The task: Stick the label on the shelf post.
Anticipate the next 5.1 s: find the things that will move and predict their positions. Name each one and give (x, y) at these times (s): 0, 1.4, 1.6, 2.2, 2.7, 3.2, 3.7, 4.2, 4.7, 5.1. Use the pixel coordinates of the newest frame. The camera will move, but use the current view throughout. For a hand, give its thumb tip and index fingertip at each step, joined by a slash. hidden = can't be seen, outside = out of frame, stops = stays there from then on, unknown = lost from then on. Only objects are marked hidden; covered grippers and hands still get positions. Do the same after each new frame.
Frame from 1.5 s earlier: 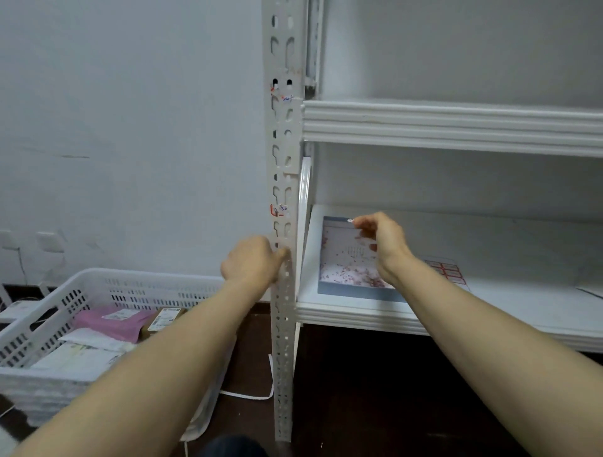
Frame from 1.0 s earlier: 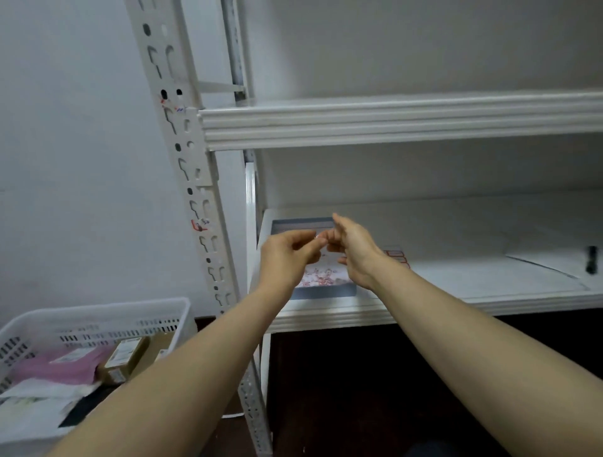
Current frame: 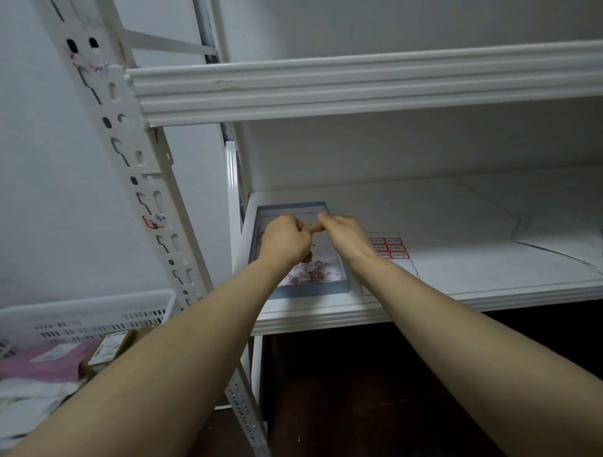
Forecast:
left hand: (308, 225)/(307, 240) (303, 231)/(296, 252) (306, 239)/(294, 258) (270, 235)/(270, 240) (191, 240)/(147, 211) (185, 237)/(177, 224) (184, 236)/(175, 221) (182, 235)/(173, 220) (183, 236)/(173, 222) (184, 232)/(173, 217)
right hand: (313, 213)/(303, 230) (314, 236)/(313, 234) (316, 235)/(310, 229) (272, 235)/(284, 206) (162, 224)/(193, 188) (152, 216)/(152, 205) (156, 216)/(157, 205) (155, 217)/(158, 205) (151, 216)/(160, 207) (157, 222)/(155, 199)

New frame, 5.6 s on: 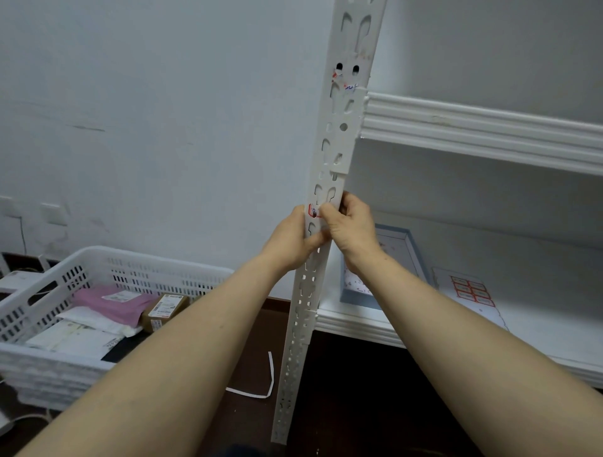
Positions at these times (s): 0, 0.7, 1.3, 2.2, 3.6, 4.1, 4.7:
right hand: (319, 208)/(317, 196) (324, 207)/(319, 195) (322, 207)/(319, 194) (313, 207)/(320, 203) (314, 209)/(324, 199) (316, 203)/(337, 198) (315, 210)/(318, 196)

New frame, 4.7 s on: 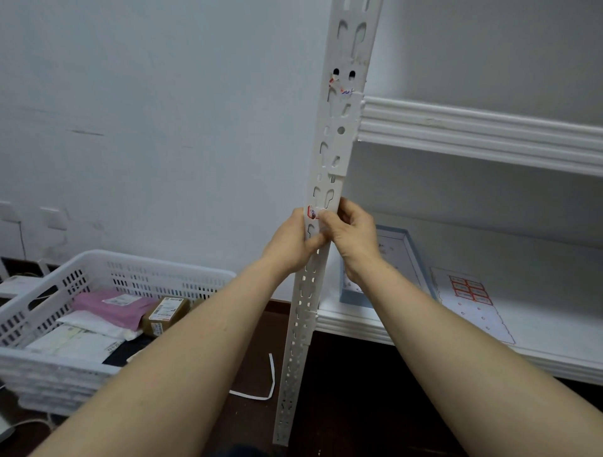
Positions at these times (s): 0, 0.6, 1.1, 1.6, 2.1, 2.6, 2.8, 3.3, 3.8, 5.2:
right hand: (314, 212)/(317, 199) (318, 209)/(316, 200) (314, 213)/(316, 200) (315, 205)/(318, 205) (315, 213)/(317, 199) (321, 210)/(316, 206) (320, 209)/(316, 207) (327, 211)/(341, 206) (330, 208)/(332, 216) (312, 197)/(311, 185)

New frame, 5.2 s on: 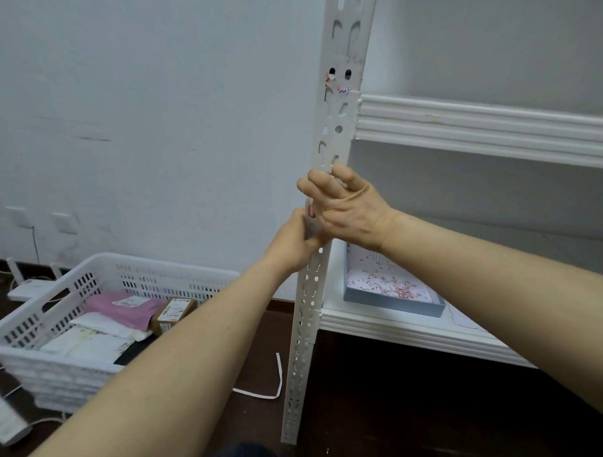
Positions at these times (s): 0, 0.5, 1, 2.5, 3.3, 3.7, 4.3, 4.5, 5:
small torn label scrap: hidden (357, 226) (421, 235) (435, 248) (429, 248) hidden hidden hidden hidden
left hand: (329, 230)/(317, 220) (335, 229)/(318, 222) (408, 243)/(398, 229) (436, 246)/(437, 254) (431, 245)/(423, 257) (425, 257)/(417, 262) (408, 240)/(409, 259) (412, 238)/(410, 250) (327, 220)/(294, 193)
right hand: (312, 196)/(312, 184) (361, 221)/(366, 225) (417, 237)/(422, 239) (432, 251)/(435, 248) (429, 254)/(425, 246) (431, 262)/(426, 250) (432, 256)/(426, 252) (439, 246)/(426, 238) (344, 244)/(349, 212)

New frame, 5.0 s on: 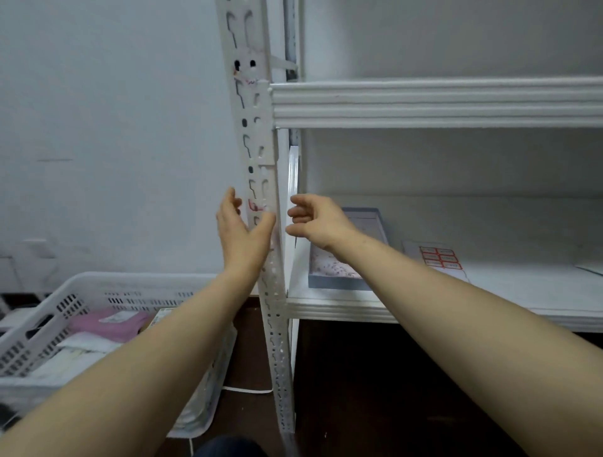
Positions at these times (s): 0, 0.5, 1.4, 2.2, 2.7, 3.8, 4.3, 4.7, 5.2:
left hand: (267, 211)/(234, 189) (266, 203)/(269, 208) (263, 203)/(265, 219) (258, 204)/(267, 209) (239, 210)/(234, 201) (256, 210)/(241, 203) (262, 205)/(266, 205) stops
right hand: (288, 232)/(295, 200) (268, 221)/(266, 208) (265, 221)/(266, 205) (266, 222)/(266, 203) (277, 219)/(291, 188) (285, 199)/(284, 198) (280, 192)/(271, 194) stops

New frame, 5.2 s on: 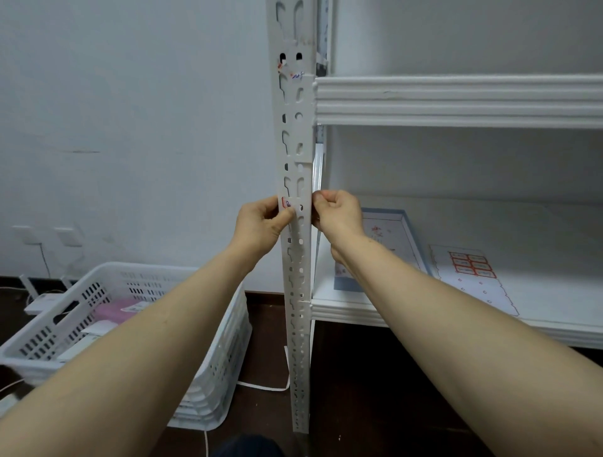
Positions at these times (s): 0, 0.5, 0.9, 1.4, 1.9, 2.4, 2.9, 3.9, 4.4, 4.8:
small red and white label scrap: (292, 204) (291, 204) (290, 204) (289, 205) (281, 214) (301, 233) (391, 232) hidden hidden hidden
left hand: (292, 208)/(300, 204) (292, 206)/(297, 198) (291, 205)/(301, 197) (290, 207)/(300, 196) (284, 218)/(287, 199) (296, 234)/(303, 239) (388, 235)/(391, 238) (381, 240)/(378, 233) (358, 230)/(367, 235) (300, 224)/(266, 197)
right hand: (313, 195)/(307, 197) (314, 195)/(311, 195) (317, 195)/(314, 196) (316, 195)/(315, 196) (318, 200)/(316, 199) (318, 231)/(314, 228) (392, 227)/(404, 234) (403, 231)/(400, 237) (384, 211)/(372, 220) (290, 205)/(311, 186)

